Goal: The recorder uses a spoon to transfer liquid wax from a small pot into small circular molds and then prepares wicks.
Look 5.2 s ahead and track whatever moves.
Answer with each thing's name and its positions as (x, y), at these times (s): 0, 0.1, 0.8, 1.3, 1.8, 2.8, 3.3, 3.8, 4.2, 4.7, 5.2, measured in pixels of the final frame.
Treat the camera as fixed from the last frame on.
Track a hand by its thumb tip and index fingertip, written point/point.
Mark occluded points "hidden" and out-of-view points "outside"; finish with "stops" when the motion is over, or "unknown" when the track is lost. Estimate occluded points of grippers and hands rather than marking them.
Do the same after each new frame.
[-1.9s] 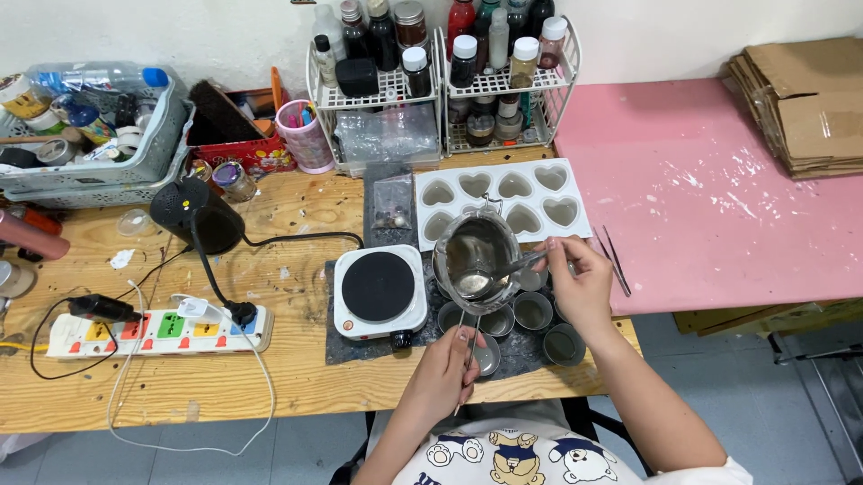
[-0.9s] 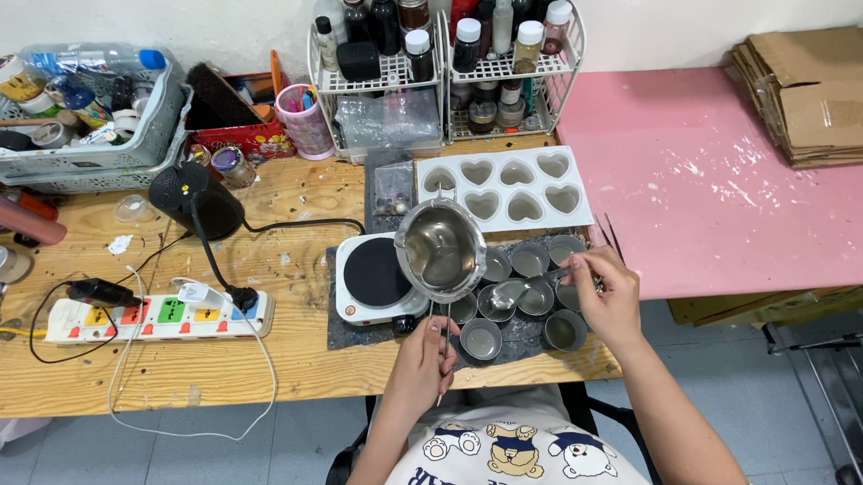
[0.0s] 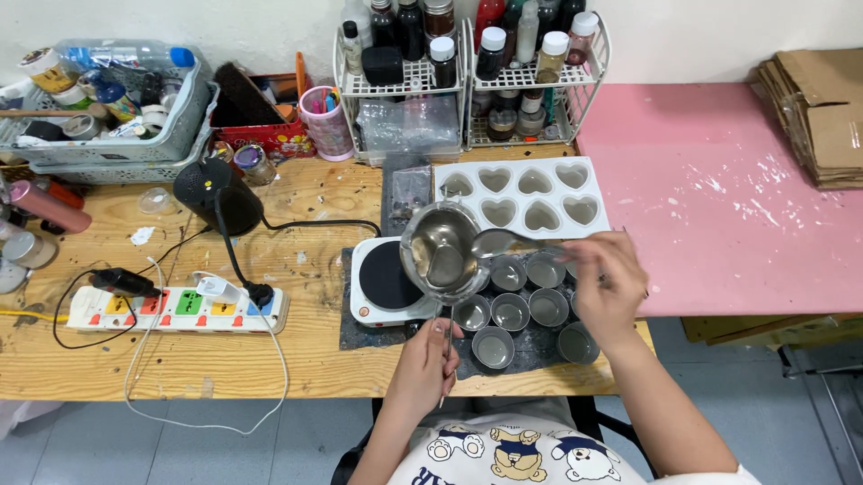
small steel melting pot with wire handle: (445, 252) (448, 251) (428, 250) (409, 244) (453, 244) (430, 264) (417, 256) (445, 236) (487, 186) (495, 176) (487, 169)
metal spoon: (526, 244) (502, 248) (507, 250) (509, 257) (557, 237) (525, 281) (512, 309) (564, 280) (583, 195) (547, 179) (535, 178)
left hand: (439, 323)/(461, 341) (443, 323)/(464, 341) (431, 321)/(450, 337) (414, 315)/(440, 327) (448, 313)/(468, 332) (426, 338)/(447, 353) (414, 328)/(437, 344) (434, 304)/(455, 320) (478, 242)/(481, 264) (490, 234)/(477, 246) (479, 218)/(473, 239)
right hand: (578, 245)/(566, 244) (533, 255)/(529, 250) (555, 220)/(544, 226) (523, 258)/(519, 251) (624, 235)/(610, 237) (582, 256)/(567, 261) (536, 317)/(532, 310) (636, 277)/(616, 278) (646, 199)/(629, 197) (583, 179)/(575, 172) (581, 164)/(568, 165)

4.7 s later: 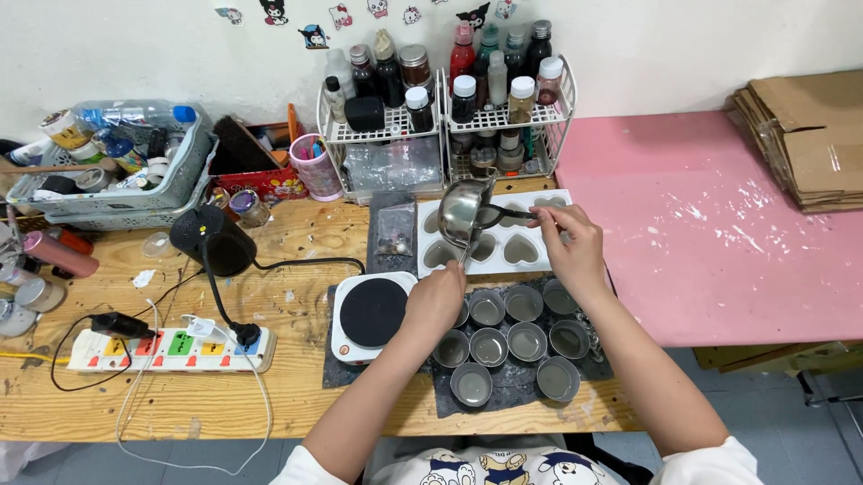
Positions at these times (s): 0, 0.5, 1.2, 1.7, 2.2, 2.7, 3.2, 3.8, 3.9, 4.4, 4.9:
small steel melting pot with wire handle: (465, 213) (456, 207) (483, 179) (489, 183) (444, 178) (417, 212) (371, 294) stops
metal spoon: (512, 214) (505, 212) (517, 185) (522, 186) (512, 182) (491, 205) (406, 299) (386, 311) stops
left hand: (462, 269)/(452, 281) (448, 254)/(446, 274) (458, 230)/(452, 234) (454, 232)/(454, 233) (434, 215)/(434, 234) (396, 269)/(417, 289) (356, 359)/(381, 373) (326, 370)/(385, 372) (310, 383)/(385, 377) (398, 372)/(387, 387) (396, 378)/(394, 406)
right hand: (540, 214)/(533, 208) (543, 199)/(532, 200) (530, 183)/(522, 180) (534, 188)/(527, 181) (536, 189)/(529, 180) (541, 216)/(525, 210) (428, 310)/(415, 293) (440, 319)/(432, 296) (461, 327)/(452, 306) (585, 350)/(581, 339) (618, 350)/(623, 338)

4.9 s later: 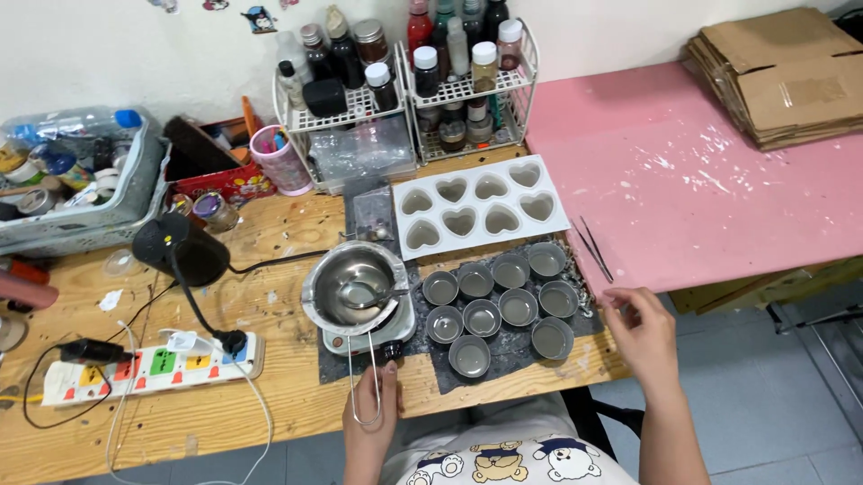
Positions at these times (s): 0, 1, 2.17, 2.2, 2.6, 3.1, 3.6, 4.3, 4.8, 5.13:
short candle wick with metal tab: hidden hidden (529, 294) (527, 294) (518, 280) (518, 280) (515, 281) (514, 277) (511, 269) (522, 225)
left hand: (393, 364)/(395, 392) (483, 350)/(475, 363) (513, 292)/(515, 280) (512, 292)/(514, 280) (511, 292)/(511, 272) (508, 288)/(511, 277) (505, 287)/(506, 276) (505, 285)/(508, 271) (504, 279)/(504, 265) (493, 274)/(478, 244)
right hand: (606, 306)/(609, 294) (594, 316)/(602, 311) (538, 297)/(535, 290) (536, 296)/(533, 290) (531, 285)/(528, 277) (524, 285)/(524, 276) (523, 286)/(522, 276) (527, 285)/(526, 272) (524, 276)/(522, 261) (551, 242)/(552, 232)

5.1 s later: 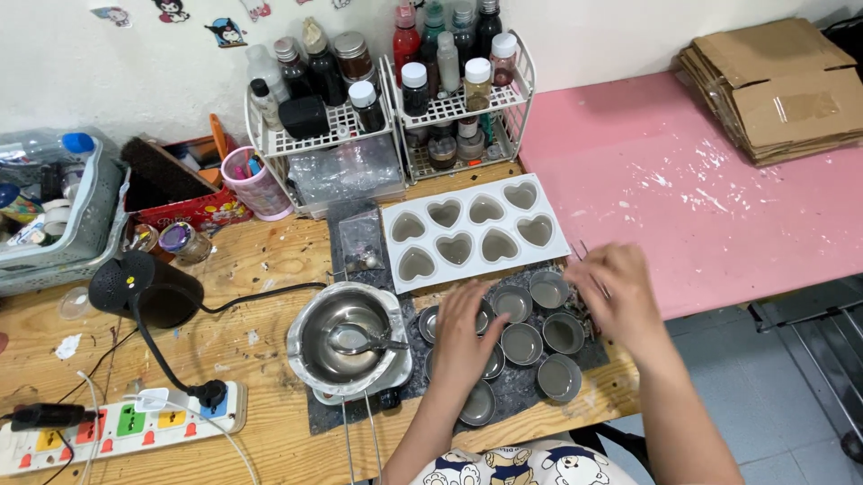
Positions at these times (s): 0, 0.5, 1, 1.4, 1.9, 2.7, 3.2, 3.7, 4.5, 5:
short candle wick with metal tab: (535, 261) (545, 200) (526, 184) (521, 189) stops
left hand: (504, 316)/(487, 282) (486, 305)/(457, 275) (485, 305)/(458, 275) (486, 303)/(460, 275) (486, 303)/(460, 277) (486, 304)/(460, 278) (485, 303)/(460, 277) (485, 304)/(461, 277) (487, 303)/(462, 277) (489, 304)/(469, 278)
right hand: (568, 281)/(569, 271) (553, 203)/(552, 196) (528, 185)/(529, 181) (524, 188)/(526, 187) (524, 191)/(526, 190) (525, 191)/(526, 186) (525, 192)/(525, 187) (525, 191)/(525, 187) (526, 193)/(526, 188) (572, 186)/(575, 177)

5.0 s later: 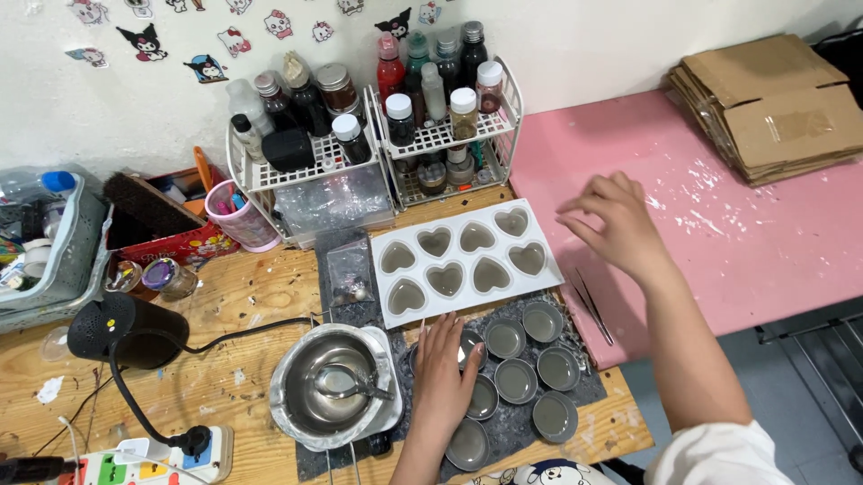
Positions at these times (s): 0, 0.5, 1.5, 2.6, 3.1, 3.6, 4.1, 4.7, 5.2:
short candle wick with metal tab: hidden hidden hidden (575, 472) (567, 476) (550, 460) (534, 415) (503, 345) (499, 343)
left hand: (479, 347)/(458, 319) (509, 373)/(507, 350) (577, 419)/(576, 393) outside/(572, 470) (558, 482)/(562, 471) (544, 468)/(544, 455) (532, 429)/(534, 401) (488, 367)/(485, 336) (490, 367)/(485, 334)
right hand: (559, 225)/(562, 216) (596, 375)/(599, 359) (597, 389)/(599, 379) (583, 480)/(579, 465) outside/(574, 472) (556, 469)/(560, 454) (551, 430)/(549, 412) (506, 352)/(509, 343) (504, 350)/(506, 342)

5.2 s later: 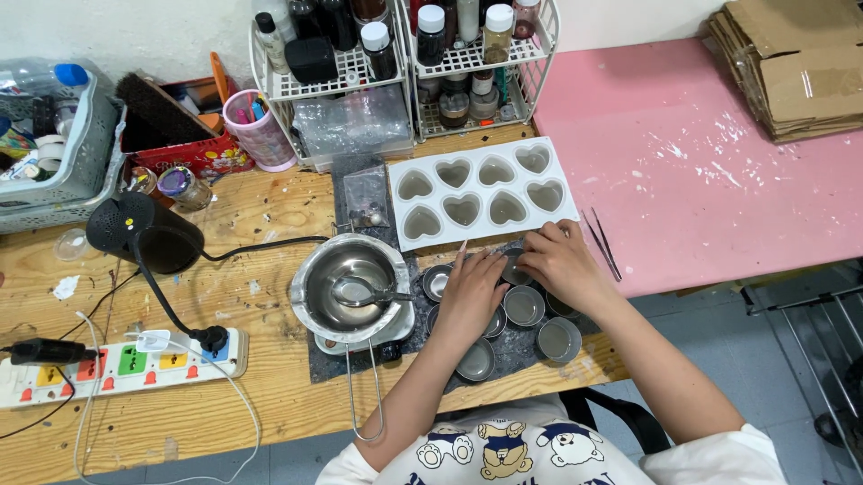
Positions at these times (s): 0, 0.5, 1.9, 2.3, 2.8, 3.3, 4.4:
left hand: (505, 288)/(503, 257) (510, 290)/(506, 256) (522, 292)/(520, 267) (523, 294)/(519, 268) (521, 293)/(510, 256) (522, 295)/(507, 257) (526, 292)/(516, 261)
right hand: (521, 272)/(523, 265) (520, 271)/(523, 263) (535, 270)/(534, 261) (538, 267)/(537, 259) (525, 273)/(524, 260) (521, 273)/(524, 265) (636, 292)/(638, 285)

